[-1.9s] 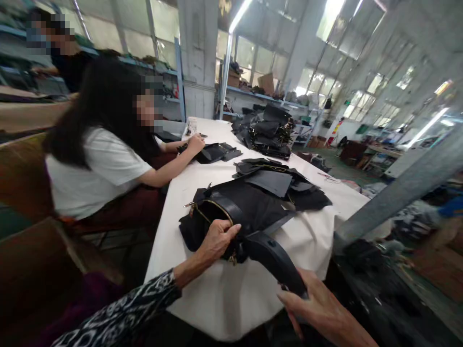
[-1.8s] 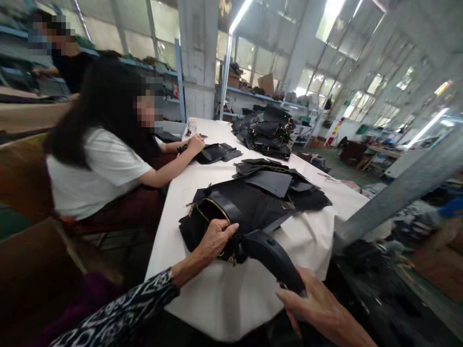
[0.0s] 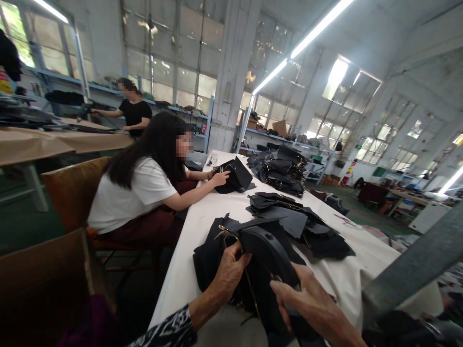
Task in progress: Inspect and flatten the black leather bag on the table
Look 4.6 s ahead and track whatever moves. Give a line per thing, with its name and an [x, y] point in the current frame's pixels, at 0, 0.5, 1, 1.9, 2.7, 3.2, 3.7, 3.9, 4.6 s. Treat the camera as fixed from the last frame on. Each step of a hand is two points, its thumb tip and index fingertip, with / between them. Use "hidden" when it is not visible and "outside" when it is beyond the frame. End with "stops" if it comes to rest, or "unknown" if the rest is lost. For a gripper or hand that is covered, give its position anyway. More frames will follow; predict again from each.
black leather bag with gold zipper: [242, 258] [259, 257] [264, 252] [269, 279] [269, 283] [271, 290] [273, 294] [271, 294] [269, 293]
black curved handheld trimming tool: [276, 260] [329, 276] [324, 304] [347, 287] [330, 292] [338, 298] [332, 297] [330, 307] [337, 309]
left hand: [254, 250]/[257, 242] [248, 248]/[257, 247] [263, 266]/[270, 268] [269, 281]/[275, 284] [261, 277]/[271, 282] [265, 282]/[276, 281] [260, 289]/[274, 286] [260, 288]/[273, 286] [255, 284]/[269, 286]
right hand: [271, 280]/[277, 292] [331, 309]/[343, 337] outside [349, 320]/outside [331, 318]/[340, 339] [340, 330]/outside [331, 321]/[337, 338] outside outside/[338, 345]

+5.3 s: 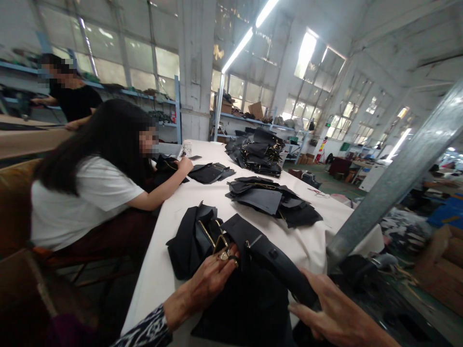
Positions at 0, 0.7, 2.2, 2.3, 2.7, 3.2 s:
black leather bag with gold zipper: [239, 268] [231, 271] [229, 271] [229, 271] [225, 264] [224, 262]
black curved handheld trimming tool: [287, 270] [287, 272] [282, 276] [281, 275] [268, 260] [266, 256]
left hand: [229, 266]/[242, 264] [219, 264]/[227, 269] [212, 248]/[216, 256] [211, 249]/[216, 255] [209, 253]/[221, 249] [209, 255]/[223, 244]
right hand: [291, 306]/[289, 299] [291, 309]/[291, 308] [281, 306]/[288, 323] unknown

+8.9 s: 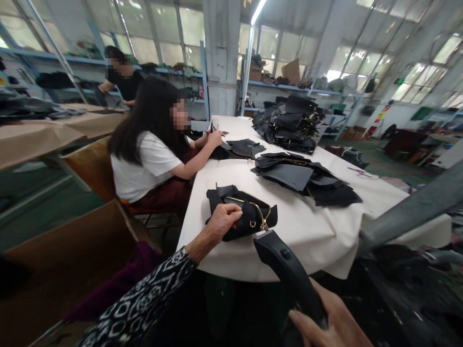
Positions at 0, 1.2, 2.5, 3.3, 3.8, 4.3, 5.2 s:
black leather bag with gold zipper: [245, 212] [247, 215] hidden [209, 206] [220, 203] [221, 258] [187, 328]
black curved handheld trimming tool: hidden [309, 221] hidden hidden hidden hidden [191, 296]
left hand: [245, 212]/[243, 218] [255, 227]/[255, 233] unknown

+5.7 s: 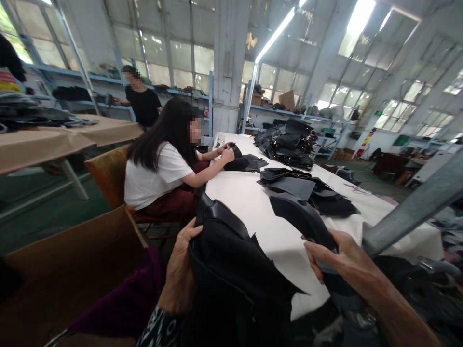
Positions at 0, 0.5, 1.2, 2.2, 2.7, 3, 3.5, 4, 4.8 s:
black leather bag with gold zipper: [235, 270] [270, 234] [266, 234] [271, 249] [275, 161] [250, 199] [248, 199] [243, 202] [235, 202]
black curved handheld trimming tool: [307, 224] [339, 228] [312, 226] [300, 228] [340, 226] [340, 237] [300, 244] [294, 228] [260, 220]
left hand: [206, 225]/[208, 209] [241, 230]/[237, 235] [269, 209]/[271, 212] [275, 227]/[280, 225] [265, 158]/[268, 156] [257, 224]/[258, 226] [256, 220]/[254, 214] [242, 228]/[251, 224] [235, 239]/[245, 228]
right hand: [301, 240]/[312, 256] [336, 241]/[346, 264] [308, 241]/[310, 246] [296, 239]/[298, 244] [333, 237]/[337, 256] [331, 250]/[337, 269] [298, 257]/[303, 265] [291, 241]/[295, 247] [259, 230]/[265, 235]

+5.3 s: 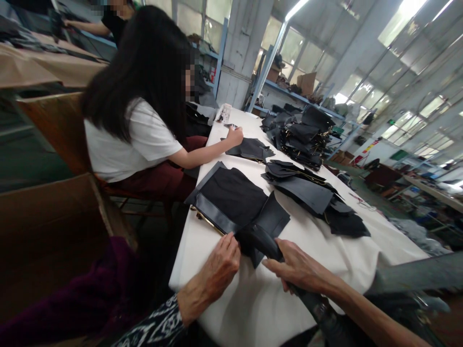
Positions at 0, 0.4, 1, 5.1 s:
black leather bag with gold zipper: [236, 205] [234, 206] [233, 207] [250, 219]
black curved handheld trimming tool: [266, 245] [276, 236] [262, 248] [325, 327]
left hand: [232, 254]/[240, 243] [229, 256]/[239, 242] [231, 257]/[238, 243] [249, 251]/[253, 251]
right hand: [263, 259]/[273, 259] [272, 251]/[281, 257] [262, 262]/[269, 264] outside

